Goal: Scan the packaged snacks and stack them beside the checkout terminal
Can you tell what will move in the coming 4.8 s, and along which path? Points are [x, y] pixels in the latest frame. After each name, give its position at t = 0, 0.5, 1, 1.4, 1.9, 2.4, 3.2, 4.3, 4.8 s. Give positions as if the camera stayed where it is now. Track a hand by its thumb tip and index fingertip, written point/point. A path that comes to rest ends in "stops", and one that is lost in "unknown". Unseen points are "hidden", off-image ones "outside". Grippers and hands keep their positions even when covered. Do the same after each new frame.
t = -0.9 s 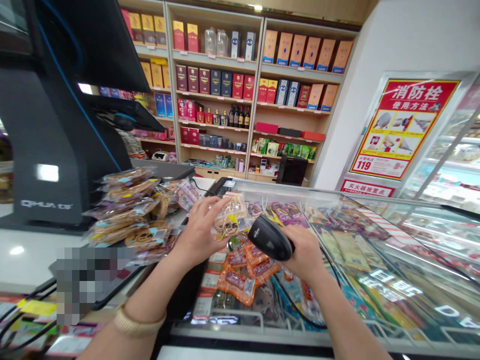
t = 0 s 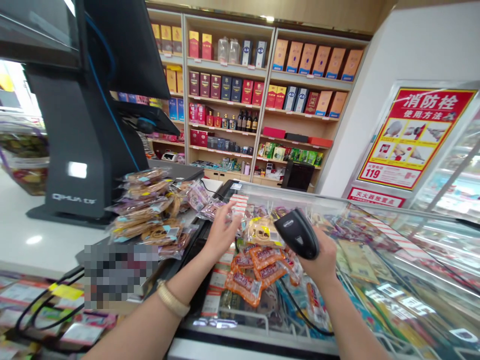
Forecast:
black barcode scanner: [298, 234] [292, 235] [290, 236] [290, 237] [288, 237] [284, 239] [321, 226] [301, 231] [299, 231]
purple snack packet: [214, 210] [218, 213] [223, 217] [224, 218] [225, 219] [241, 196] [261, 278] [270, 309] [270, 309]
purple snack packet: hidden hidden hidden hidden hidden hidden [218, 215] [219, 221] [224, 203]
left hand: [240, 216]/[237, 204] [217, 212]/[217, 211] [222, 218]/[219, 211] [225, 231]/[220, 213] [220, 222]/[225, 219] [232, 211]/[234, 206] [259, 273]/[270, 258] [217, 213]/[220, 211] [229, 215]/[219, 204]
right hand: [293, 241]/[298, 238] [290, 243]/[294, 241] [288, 243]/[293, 244] [287, 243]/[292, 242] [284, 245]/[292, 243] [280, 246]/[286, 242] [308, 235]/[315, 227] [295, 239]/[301, 238] [294, 240]/[299, 236]

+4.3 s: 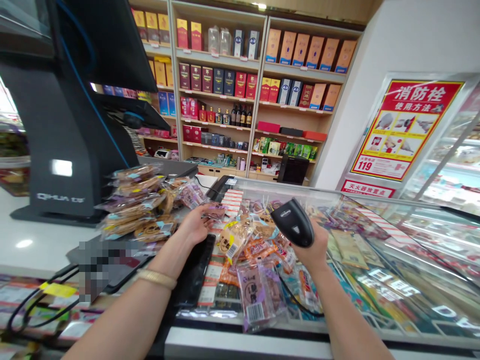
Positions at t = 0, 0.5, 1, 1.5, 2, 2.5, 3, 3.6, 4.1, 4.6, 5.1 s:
black barcode scanner: [293, 222] [291, 223] [274, 231] [271, 233] [292, 225] [287, 226] [283, 227] [271, 232] [274, 228] stops
purple snack packet: [213, 216] [217, 197] [226, 204] [230, 206] [244, 258] [238, 299] stops
purple snack packet: [191, 194] [191, 194] [191, 194] [191, 194] [191, 194] [190, 193] [191, 194] [233, 189] [239, 200] [241, 212] [241, 212]
left hand: [211, 208]/[214, 206] [223, 209]/[212, 199] [221, 201]/[211, 210] [222, 202]/[210, 212] [248, 231]/[247, 217] [204, 205]/[198, 197] [204, 206]/[202, 195] [229, 211]/[230, 195] [234, 216]/[237, 198] [234, 218]/[231, 212] [179, 193]/[174, 177]
right hand: [287, 230]/[293, 229] [286, 231]/[291, 227] [273, 239]/[275, 230] [273, 240]/[275, 234] [287, 233]/[292, 230] [282, 233]/[288, 231] [280, 235]/[283, 228] [270, 240]/[271, 232] [273, 236]/[274, 227] [276, 238]/[278, 230] [277, 237]/[278, 232]

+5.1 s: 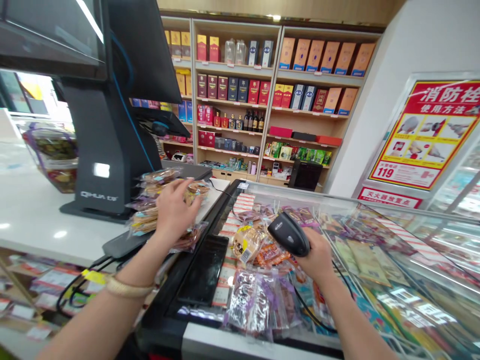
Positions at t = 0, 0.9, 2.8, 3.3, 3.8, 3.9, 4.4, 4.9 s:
black barcode scanner: [289, 234] [287, 236] [291, 234] [290, 233] [288, 235] [288, 236] [287, 237] [316, 227]
blue-label snack packet: [161, 178] [188, 165] [255, 229] stops
purple snack packet: hidden hidden hidden [153, 173] [196, 188] [206, 192] [237, 221] [254, 239]
left hand: [197, 195]/[193, 180] [180, 180]/[185, 168] unknown
right hand: [290, 242]/[291, 238] [286, 243]/[289, 238] [290, 242]/[293, 237] [290, 241]/[292, 235] [288, 243]/[291, 236] [287, 243]/[290, 237] [286, 246]/[287, 237] [307, 236]/[312, 227]

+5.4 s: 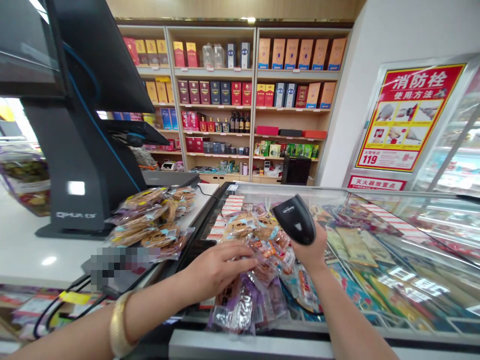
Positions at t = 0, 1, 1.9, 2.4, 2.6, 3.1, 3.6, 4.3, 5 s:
black barcode scanner: [295, 220] [285, 226] [263, 241] [289, 221] [285, 223] [282, 224] [282, 227] [273, 232] [279, 226]
purple snack packet: [259, 272] [261, 284] stops
yellow-label snack packet: [144, 200] [149, 199] [225, 217] [252, 241] [262, 252] [260, 257] stops
purple snack packet: hidden hidden [139, 206] [139, 206] [139, 206] hidden hidden [191, 183] [238, 207]
left hand: [240, 271]/[261, 266] [156, 199]/[144, 198] [212, 231]/[227, 204] [244, 254]/[252, 223] [251, 269]/[264, 236] [175, 208]/[171, 192] unknown
right hand: [290, 230]/[293, 226] [280, 234]/[284, 227] [264, 249]/[262, 236] [285, 228]/[289, 223] [283, 230]/[285, 226] [282, 231]/[285, 229] [283, 234]/[285, 233] [275, 238]/[276, 233] [277, 234]/[280, 228]

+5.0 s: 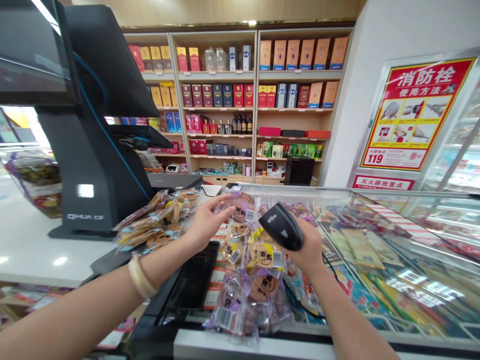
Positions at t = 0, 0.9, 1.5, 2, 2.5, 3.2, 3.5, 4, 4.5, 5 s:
black barcode scanner: [281, 227] [285, 226] [283, 227] [282, 229] [266, 246] [270, 240] [271, 242] stops
purple snack packet: [240, 208] [250, 219] stops
purple snack packet: [137, 216] [139, 214] [155, 209] [173, 203] [206, 235] [204, 238] [222, 268] [216, 276] stops
blue-label snack packet: hidden hidden [140, 227] [140, 227] [140, 227] [140, 227] [140, 227] [139, 231] [151, 223] [152, 205]
left hand: [237, 208]/[235, 198] [159, 209]/[152, 194] unknown
right hand: [280, 235]/[282, 229] [286, 234]/[287, 232] [284, 235]/[287, 233] [279, 235]/[283, 232] [265, 254]/[267, 242] [272, 246]/[272, 238] [273, 245]/[273, 239] [271, 247]/[272, 241] [268, 250]/[273, 245] [265, 253]/[271, 242]

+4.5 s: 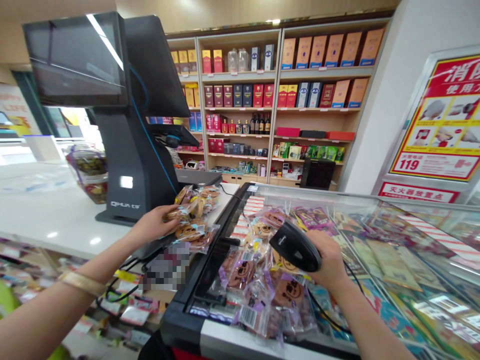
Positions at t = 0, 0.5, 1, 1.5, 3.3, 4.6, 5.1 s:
black barcode scanner: [295, 247] [293, 247] [286, 257] [281, 261] [292, 251] [280, 257] [290, 250]
blue-label snack packet: [179, 214] [182, 198] [233, 223] [238, 227] [233, 268] [233, 268] hidden
yellow-label snack packet: hidden [175, 223] [175, 223] [175, 223] [171, 221] [231, 227] [244, 260]
left hand: [179, 217]/[179, 210] [177, 206]/[177, 202] [218, 241]/[236, 236] [222, 241]/[238, 236] [173, 216]/[169, 209] [224, 237]/[234, 209] [238, 285]/[254, 257]
right hand: [292, 252]/[297, 248] [289, 255]/[294, 245] [288, 261]/[284, 249] [287, 265]/[282, 253] [287, 259]/[291, 246] [289, 259]/[282, 251] [286, 258]/[290, 245]

